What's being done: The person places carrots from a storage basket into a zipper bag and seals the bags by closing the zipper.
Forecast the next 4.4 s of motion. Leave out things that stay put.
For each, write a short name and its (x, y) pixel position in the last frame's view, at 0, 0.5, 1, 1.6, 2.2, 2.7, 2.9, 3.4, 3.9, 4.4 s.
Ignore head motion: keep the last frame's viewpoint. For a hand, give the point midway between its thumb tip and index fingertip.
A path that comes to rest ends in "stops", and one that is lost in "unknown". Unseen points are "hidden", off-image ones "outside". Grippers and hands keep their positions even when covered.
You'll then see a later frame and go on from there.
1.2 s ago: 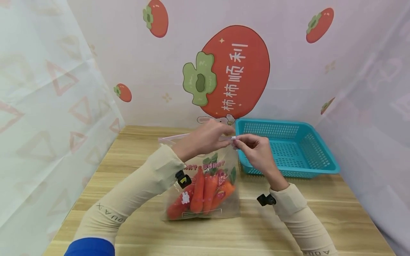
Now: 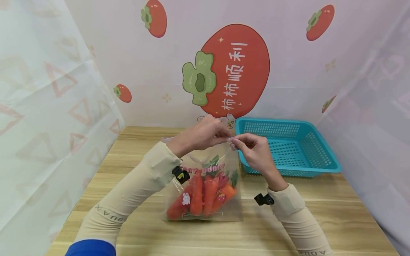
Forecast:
left hand: (232, 142) (226, 143) (228, 143) (221, 146) (212, 143) (207, 145) (199, 147) (200, 148) (194, 150) (177, 148)
right hand: (234, 142) (237, 140) (237, 140) (237, 139) (238, 137) (239, 135) (241, 135) stops

